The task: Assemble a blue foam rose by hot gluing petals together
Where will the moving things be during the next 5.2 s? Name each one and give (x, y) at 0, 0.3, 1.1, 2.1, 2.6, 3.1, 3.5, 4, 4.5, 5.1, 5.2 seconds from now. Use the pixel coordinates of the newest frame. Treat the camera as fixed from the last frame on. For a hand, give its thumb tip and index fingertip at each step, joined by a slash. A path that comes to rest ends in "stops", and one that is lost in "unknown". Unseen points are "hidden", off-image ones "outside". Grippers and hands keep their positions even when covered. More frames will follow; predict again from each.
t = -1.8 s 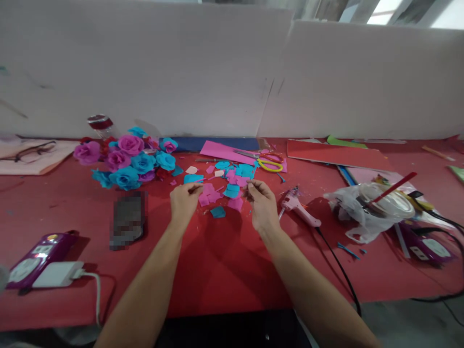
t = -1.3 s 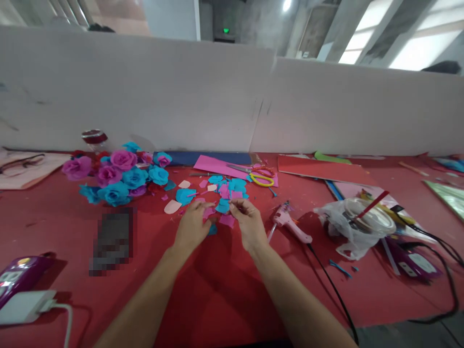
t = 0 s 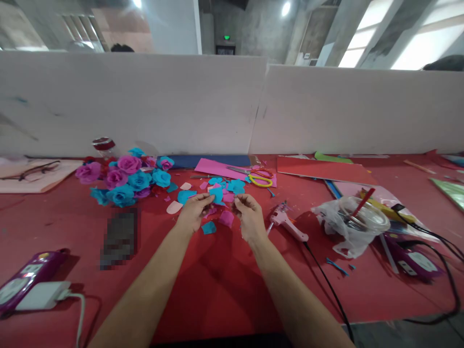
thin stem with blue tip: (239, 199) (243, 198) (264, 197) (265, 198) (258, 199) (252, 199) (239, 203) (237, 208) (236, 205) stops
blue foam petal: (217, 195) (214, 202) hidden (211, 209) (211, 209) (211, 209) hidden hidden hidden hidden hidden
blue foam petal: hidden hidden hidden hidden (219, 180) (218, 181) (217, 206) (212, 210) stops
right hand: (236, 199)/(238, 200) (228, 203)/(230, 202) (251, 198)/(253, 196) (251, 200)/(253, 199) (244, 202)/(245, 201) (234, 199)/(235, 197) (221, 206)/(221, 210) (219, 210)/(218, 207) stops

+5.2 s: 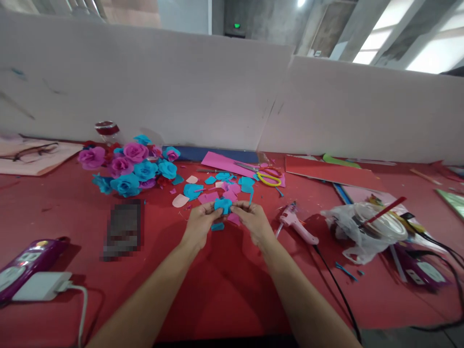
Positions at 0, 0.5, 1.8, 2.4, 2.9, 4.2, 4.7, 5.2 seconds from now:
thin stem with blue tip: (251, 201) (251, 200) (249, 202) (220, 207) (222, 208) (239, 199) (261, 215) (269, 228)
blue foam petal: (223, 206) (223, 205) (222, 207) (215, 203) (215, 203) (224, 208) (227, 223) (225, 226)
left hand: (227, 208)/(226, 204) (215, 204)/(216, 200) (215, 202)/(216, 201) (218, 202)/(216, 201) (218, 201)/(218, 200) (234, 218)/(231, 214) (241, 225)/(242, 222) (240, 224)/(241, 227)
right hand: (232, 206)/(231, 207) (233, 206)/(233, 207) (228, 209)/(231, 210) (222, 213)/(221, 213) (224, 214)/(223, 217) (236, 207)/(235, 208) (260, 221)/(259, 223) (266, 234)/(266, 236)

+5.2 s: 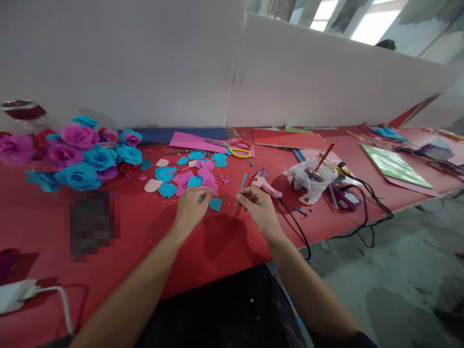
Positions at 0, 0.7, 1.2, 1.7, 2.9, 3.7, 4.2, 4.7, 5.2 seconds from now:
thin stem with blue tip: (241, 189) (202, 185) (209, 189) (212, 192) (211, 193) (198, 171) (216, 175) (228, 173) (227, 174)
blue foam petal: (202, 197) hidden hidden hidden hidden hidden hidden hidden (206, 187)
pink hot glue gun: (264, 185) (261, 182) (245, 198) (240, 200) (243, 194) (262, 181) stops
left hand: (216, 193)/(218, 196) (201, 193)/(205, 195) (209, 203)/(208, 201) (210, 204)/(208, 204) (210, 204)/(208, 203) (202, 183)/(205, 183) (205, 189)/(209, 188) (209, 201)/(211, 203) (201, 185)/(202, 183)
right hand: (238, 195)/(239, 197) (267, 193)/(267, 184) (246, 205)/(248, 213) (239, 207)/(251, 222) (242, 201)/(250, 212) (225, 194)/(221, 193) (217, 177)/(217, 177) (228, 178)/(229, 173) (214, 184)/(213, 185)

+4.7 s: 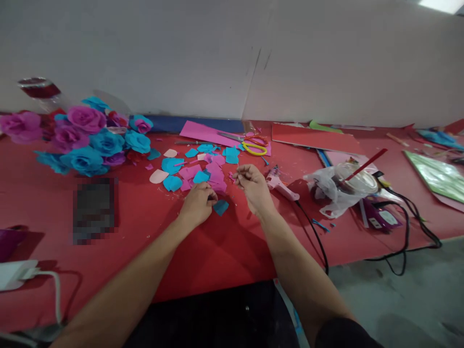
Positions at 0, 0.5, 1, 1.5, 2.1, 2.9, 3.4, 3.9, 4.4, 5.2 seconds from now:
thin stem with blue tip: (239, 172) (237, 173) (243, 175) (214, 183) stops
blue foam petal: hidden (211, 186) (215, 182) (205, 177) (203, 176) (204, 177) (204, 177) (206, 174) stops
left hand: (214, 201)/(216, 202) (207, 183)/(207, 181) (208, 180)/(209, 182) (198, 177)/(199, 178) (194, 177)/(196, 176) (196, 179)/(200, 177) (194, 178)/(198, 176) (196, 185)/(197, 174) (205, 184)/(204, 180) (209, 185)/(205, 178)
right hand: (238, 177)/(239, 172) (221, 184)/(220, 184) (221, 181)/(222, 187) (224, 183)/(217, 181) (219, 186)/(214, 189) (217, 187)/(212, 189) (216, 187)/(212, 189) (218, 187)/(213, 187) (218, 186)/(215, 187) (215, 189)/(211, 189)

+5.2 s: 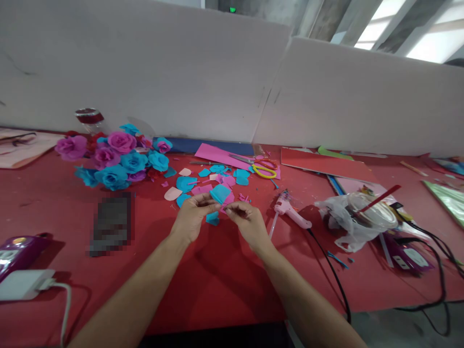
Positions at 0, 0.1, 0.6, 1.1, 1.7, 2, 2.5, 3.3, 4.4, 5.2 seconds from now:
left hand: (222, 207)/(218, 200) (222, 206)/(219, 204) (221, 205)/(217, 207) (222, 204)/(217, 207) (226, 205)/(221, 208) (223, 208)/(221, 201) (225, 209)/(220, 209) stops
right hand: (227, 211)/(223, 211) (226, 212)/(223, 212) (226, 213)/(223, 214) (223, 214)/(221, 216) (225, 212)/(222, 212) (227, 212)/(222, 214) (226, 213)/(221, 216) (225, 212)/(224, 215) (222, 214)/(219, 216) (237, 206)/(232, 209)

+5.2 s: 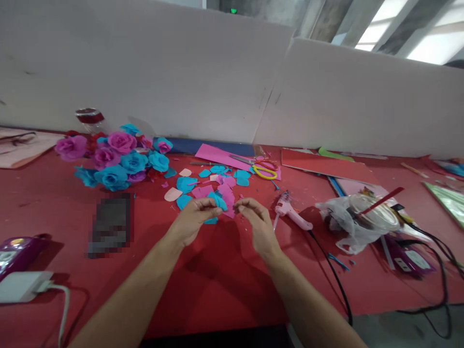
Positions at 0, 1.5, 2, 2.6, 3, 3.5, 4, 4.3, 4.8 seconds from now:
thin stem with blue tip: (221, 209) (230, 216) (220, 214) (221, 214) (218, 213) (218, 214) (219, 214) (223, 209) (225, 212)
blue foam petal: (218, 201) (232, 214) (221, 200) (219, 200) (215, 199) (214, 200) (216, 199) (226, 207) (230, 211)
left hand: (225, 210)/(222, 211) (230, 221)/(228, 223) (225, 208)/(220, 208) (227, 211)/(223, 216) (225, 212)/(215, 214) (226, 213)/(214, 213) (224, 212)/(220, 216) (226, 212)/(224, 212) (225, 214)/(228, 214)
right hand: (237, 207)/(232, 210) (240, 209)/(240, 211) (217, 222)/(216, 221) (217, 222)/(213, 226) (217, 223)/(214, 223) (218, 221)/(212, 221) (217, 222)/(213, 224) (238, 208)/(234, 206) (237, 208)/(237, 211)

